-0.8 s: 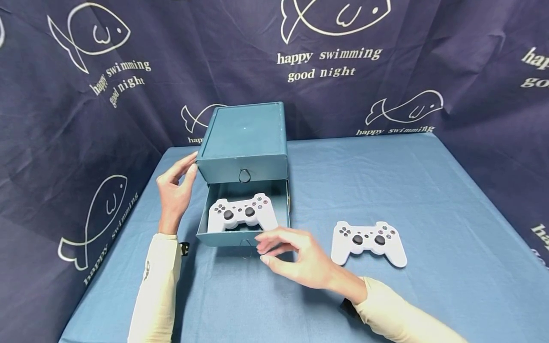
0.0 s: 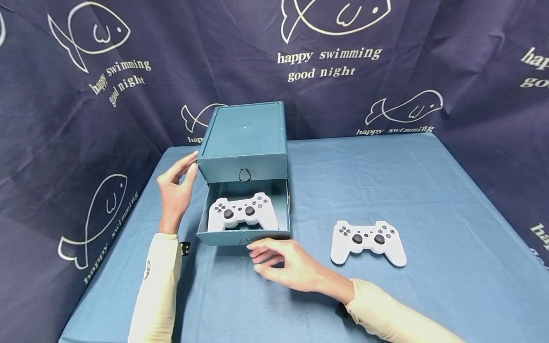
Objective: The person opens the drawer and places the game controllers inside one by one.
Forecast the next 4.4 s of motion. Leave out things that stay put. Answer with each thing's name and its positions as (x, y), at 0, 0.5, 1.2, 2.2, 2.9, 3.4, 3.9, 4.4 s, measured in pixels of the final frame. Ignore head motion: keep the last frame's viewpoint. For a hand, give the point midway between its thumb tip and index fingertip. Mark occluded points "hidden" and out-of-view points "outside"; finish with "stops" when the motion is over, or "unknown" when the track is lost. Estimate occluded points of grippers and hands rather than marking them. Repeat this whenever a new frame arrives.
teal drawer: (247, 220) (247, 220) (247, 220) (247, 214) (248, 206) (248, 199) (248, 193) (249, 189)
white game controller: (242, 210) (242, 210) (242, 210) (244, 202) (244, 190) (245, 185) hidden hidden
right hand: (256, 260) (248, 260) (244, 258) (245, 248) (245, 230) (246, 219) (246, 209) (247, 203)

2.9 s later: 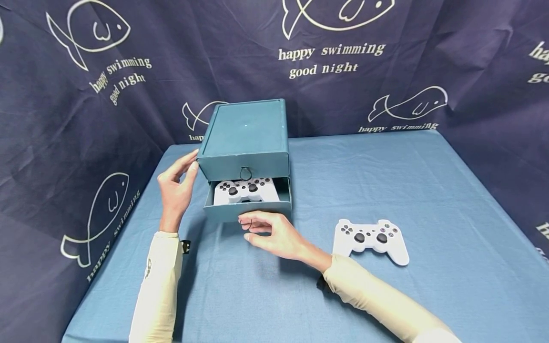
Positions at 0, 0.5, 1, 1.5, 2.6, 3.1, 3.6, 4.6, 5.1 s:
teal drawer: (249, 205) (249, 198) (249, 191) stops
right hand: (246, 230) (247, 218) (247, 208) (248, 202) (248, 203) (254, 209) (263, 211) (262, 218) (262, 220)

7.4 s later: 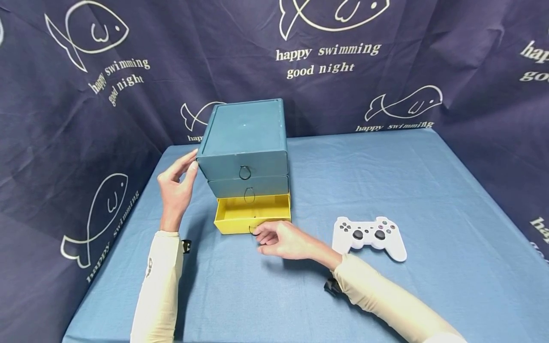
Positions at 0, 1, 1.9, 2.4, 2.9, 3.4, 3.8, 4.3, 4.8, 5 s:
right hand: (261, 246) (260, 258) (261, 264) (265, 263) (280, 269) (303, 265) (341, 251) (381, 252) (403, 239) (406, 237)

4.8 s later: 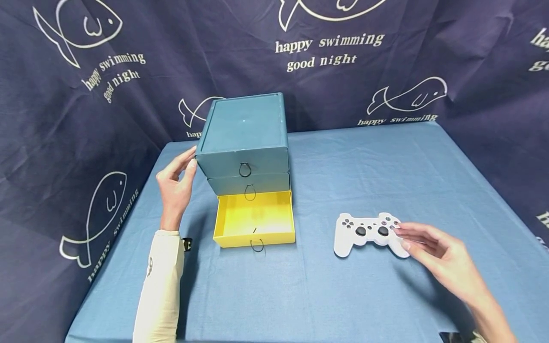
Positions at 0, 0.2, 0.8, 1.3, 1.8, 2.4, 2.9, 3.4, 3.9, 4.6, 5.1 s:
white game controller: (371, 230) (371, 230) (371, 230) (371, 230) (371, 230) (371, 230) (370, 230) (370, 229) (367, 226) (359, 220) (346, 218)
right hand: (408, 237) (410, 234) (407, 225) (405, 227) (397, 230) (395, 231) (393, 231) (393, 232) (393, 229) (385, 224) (373, 222)

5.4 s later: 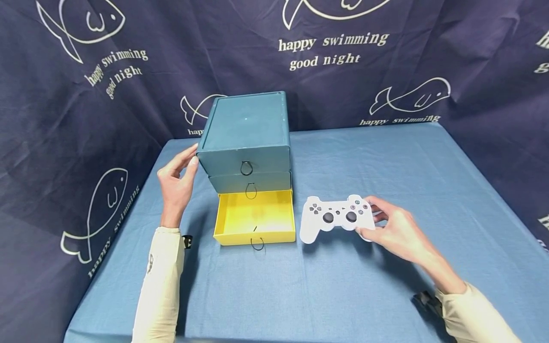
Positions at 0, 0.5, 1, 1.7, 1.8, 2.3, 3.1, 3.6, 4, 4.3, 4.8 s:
white game controller: (337, 214) (318, 210) (301, 207) (292, 206) (291, 205) (286, 202) (279, 202) (272, 203) (267, 204) (262, 205) (260, 209)
right hand: (364, 218) (345, 212) (329, 209) (319, 206) (319, 206) (314, 205) (306, 204) (299, 203) (293, 204) (288, 205) (282, 210)

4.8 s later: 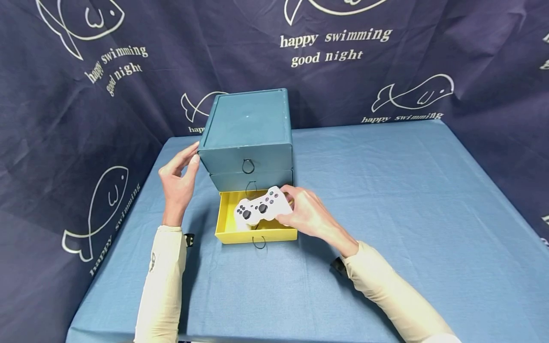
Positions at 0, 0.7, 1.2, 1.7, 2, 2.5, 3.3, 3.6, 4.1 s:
right hand: (283, 209) (281, 211) (279, 209) (279, 208) (278, 208) (280, 207) (278, 225) (272, 239) (270, 253)

